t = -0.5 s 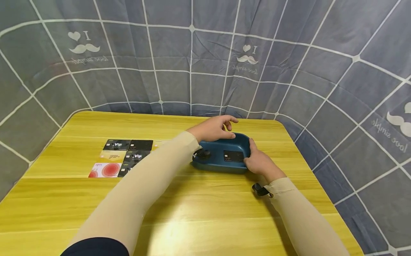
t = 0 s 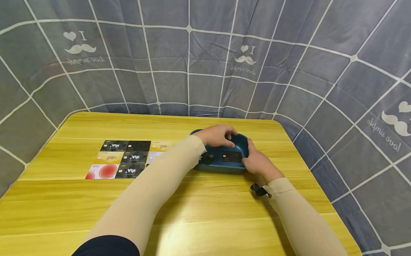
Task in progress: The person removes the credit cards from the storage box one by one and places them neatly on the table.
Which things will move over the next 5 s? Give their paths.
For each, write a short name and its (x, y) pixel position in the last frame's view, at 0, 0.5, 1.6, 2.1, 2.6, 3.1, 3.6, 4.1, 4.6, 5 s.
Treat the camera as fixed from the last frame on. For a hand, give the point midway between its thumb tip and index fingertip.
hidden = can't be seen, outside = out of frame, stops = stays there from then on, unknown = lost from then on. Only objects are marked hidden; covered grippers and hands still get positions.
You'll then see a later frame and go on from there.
left hand: (234, 140) (233, 143) (227, 154) (225, 158) (225, 157) (225, 158) (227, 156) (230, 157) (229, 156) (231, 150)

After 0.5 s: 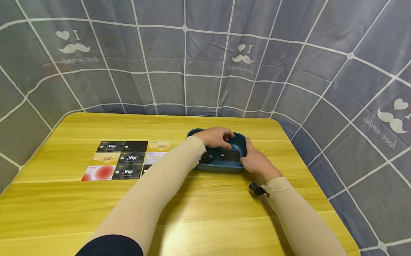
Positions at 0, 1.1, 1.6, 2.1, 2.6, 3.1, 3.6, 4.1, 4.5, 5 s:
black credit card: (230, 156) (230, 154) (230, 156) (230, 158) (231, 159) (231, 157) (232, 157) (232, 155) (232, 151) (227, 143)
left hand: (231, 142) (225, 154) (223, 157) (224, 156) (224, 157) (226, 155) (228, 156) (228, 155) (229, 150) (224, 141)

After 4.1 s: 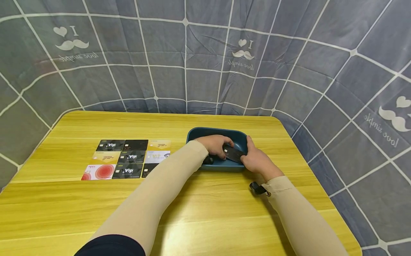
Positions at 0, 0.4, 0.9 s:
black credit card: (232, 153) (233, 149) (228, 141)
left hand: (229, 153) (230, 148) (225, 139)

